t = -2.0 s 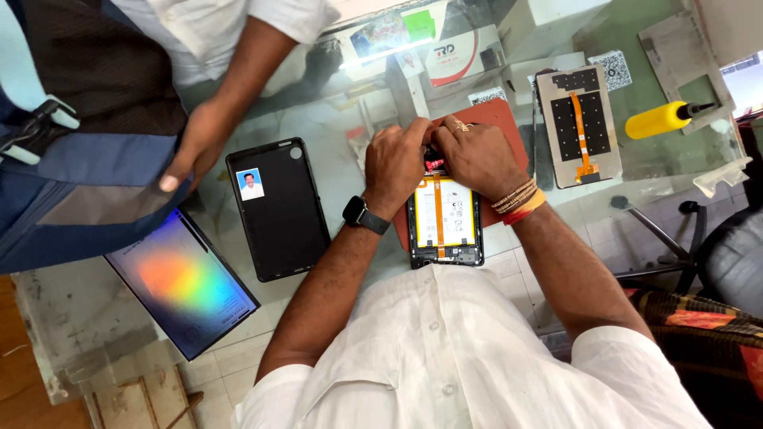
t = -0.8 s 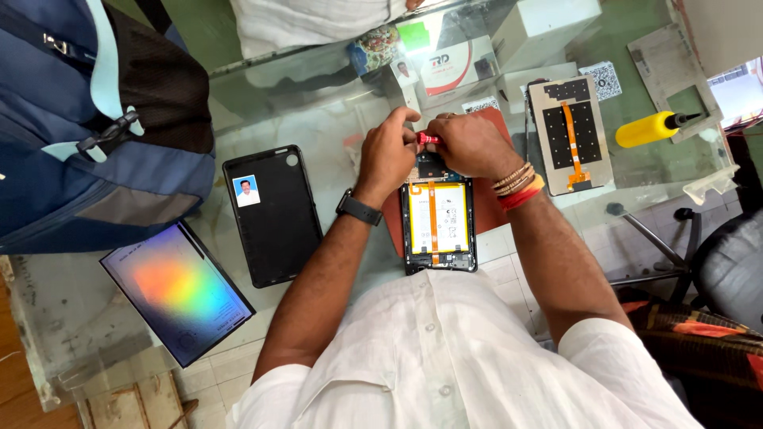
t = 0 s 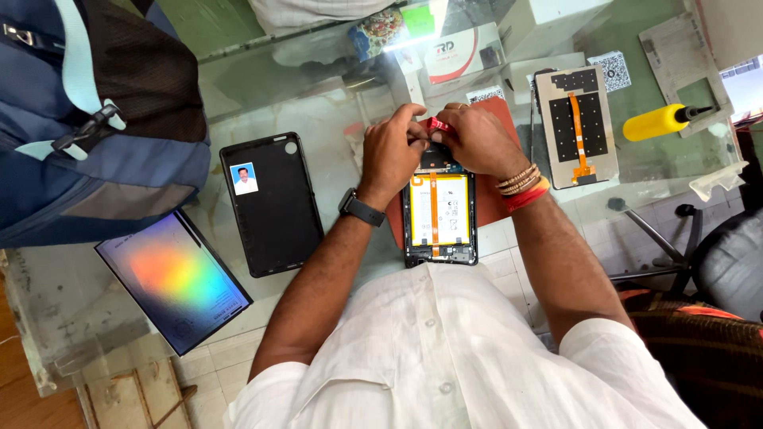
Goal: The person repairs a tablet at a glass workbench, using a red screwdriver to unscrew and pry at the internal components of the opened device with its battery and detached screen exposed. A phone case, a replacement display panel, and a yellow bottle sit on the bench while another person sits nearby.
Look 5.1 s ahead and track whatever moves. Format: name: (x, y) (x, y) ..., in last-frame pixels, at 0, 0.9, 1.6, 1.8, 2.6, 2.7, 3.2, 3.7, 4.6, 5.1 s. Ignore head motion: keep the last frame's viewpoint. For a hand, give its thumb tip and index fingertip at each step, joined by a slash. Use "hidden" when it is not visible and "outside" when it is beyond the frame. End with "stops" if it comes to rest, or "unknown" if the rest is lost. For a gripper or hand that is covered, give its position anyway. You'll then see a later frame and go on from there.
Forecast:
red screwdriver: (438, 125) (480, 137) (445, 141) (456, 138) (515, 120) (516, 120) (430, 152) (411, 162) (410, 140) (410, 128)
left hand: (423, 140)/(425, 111) (421, 145)/(430, 123) (421, 137)/(417, 111) (420, 130)/(414, 105) (405, 119)/(406, 97) (394, 126)/(396, 104) (399, 136)/(402, 111) stops
right hand: (437, 134)/(440, 129) (464, 141)/(470, 127) (443, 143)/(443, 133) (457, 135)/(450, 127) (502, 124)/(508, 124) (512, 125)/(507, 113) (431, 151)/(426, 139) (420, 146)/(418, 137) (421, 140)/(420, 130) (420, 135)/(417, 127)

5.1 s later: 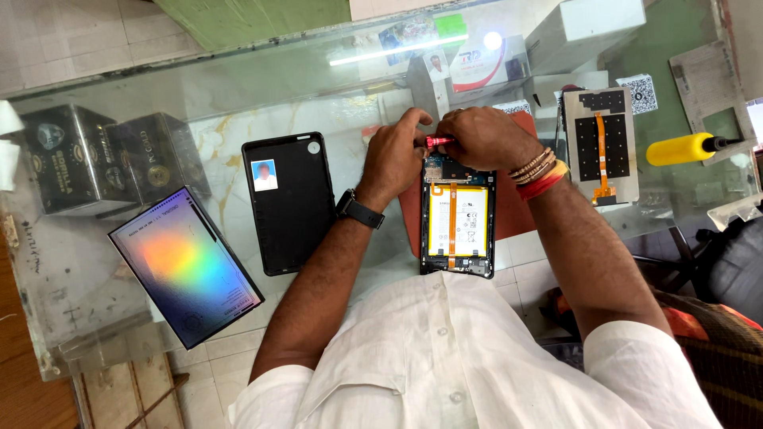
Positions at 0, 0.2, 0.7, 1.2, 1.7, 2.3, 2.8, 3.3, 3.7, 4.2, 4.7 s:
red screwdriver: (436, 141) (444, 136) (439, 163) (433, 155) (430, 166) (430, 166) (426, 174) (516, 131) (526, 129) (547, 131) (480, 157)
left hand: (425, 148)/(428, 122) (424, 147)/(428, 121) (421, 149)/(427, 125) (418, 146)/(427, 123) (422, 145)/(426, 122) (421, 146)/(426, 123) (422, 146)/(426, 123) (421, 147)/(425, 125) (422, 149)/(424, 128) (425, 145)/(422, 128) (430, 187)/(419, 181)
right hand: (446, 148)/(444, 140) (446, 147)/(454, 142) (449, 164)/(442, 153) (443, 159)/(446, 147) (433, 168)/(451, 154) (436, 166)/(450, 152) (430, 177)/(445, 163) (509, 142)/(520, 141) (523, 141)/(522, 138) (541, 139)/(537, 134) (472, 163)/(474, 158)

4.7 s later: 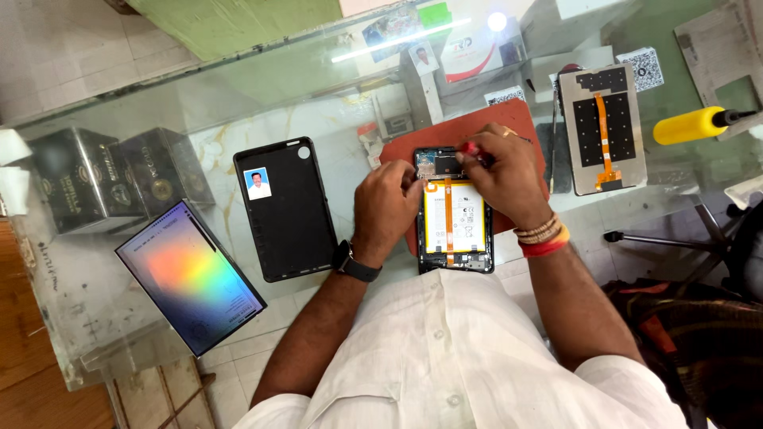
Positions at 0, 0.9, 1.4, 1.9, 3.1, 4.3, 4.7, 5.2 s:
opened tablet with exposed battery: (454, 211) (451, 214) (452, 213) (453, 212) (453, 217) (438, 197) stops
red screwdriver: (471, 149) (417, 157) (412, 161) (450, 130) (502, 211) (457, 172) stops
left hand: (422, 183)/(411, 178) (412, 182)/(410, 174) (419, 189)/(411, 175) (420, 187)/(410, 170) (441, 202)/(434, 188) (425, 188)/(420, 168) stops
right hand: (463, 156)/(465, 151) (431, 155)/(433, 145) (428, 155)/(437, 147) (455, 135)/(455, 125) (494, 217)/(495, 206) (437, 161)/(447, 153) stops

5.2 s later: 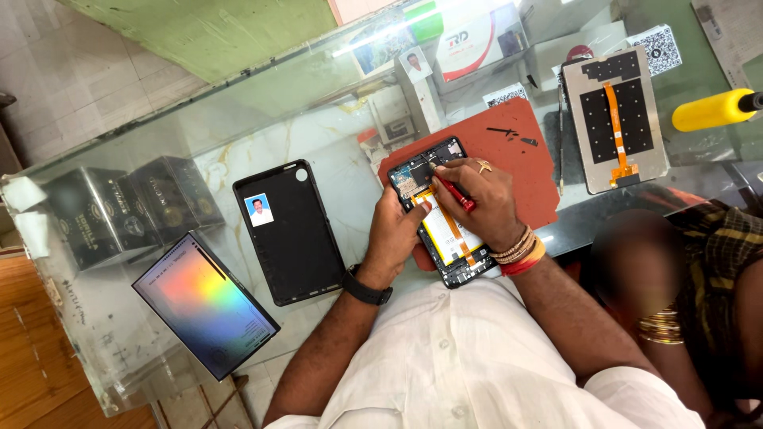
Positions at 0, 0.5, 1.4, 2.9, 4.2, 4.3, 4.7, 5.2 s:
red screwdriver: (455, 194) (459, 193) (461, 191) (461, 190) (470, 188) (462, 194) (470, 186) (464, 188)
right hand: (435, 182)/(443, 174) (437, 180)/(447, 173) (440, 179)/(448, 172) (441, 176)/(450, 171) (451, 170)/(459, 168) (442, 175)/(452, 173) (455, 163)/(461, 163) (455, 165)/(461, 164)

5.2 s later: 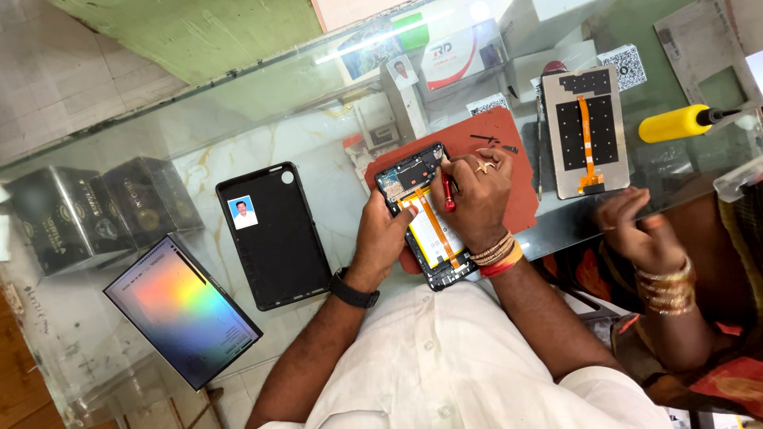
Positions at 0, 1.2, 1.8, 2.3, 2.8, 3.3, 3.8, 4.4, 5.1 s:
opened tablet with exposed battery: (428, 217) (429, 219) (429, 218) (432, 217) (434, 218) (436, 217) (439, 218) (431, 239) (431, 238)
red screwdriver: (447, 192) (468, 231) (464, 230) (458, 193) (457, 197) (471, 188) (481, 200) (526, 247) (500, 256)
left hand: (414, 208)/(408, 186) (415, 210)/(409, 188) (415, 209)/(409, 188) (416, 207)/(408, 185) (418, 208)/(411, 186) (418, 206)/(411, 184) (417, 204)/(410, 184) (430, 208)/(436, 163) (427, 207)/(431, 161)
right hand: (439, 170)/(445, 169) (457, 210)/(465, 208) (457, 207)/(460, 201) (441, 174)/(448, 167) (439, 180)/(443, 171) (452, 169)/(456, 164) (460, 182)/(465, 180) (509, 230)/(516, 221) (489, 231)/(495, 225)

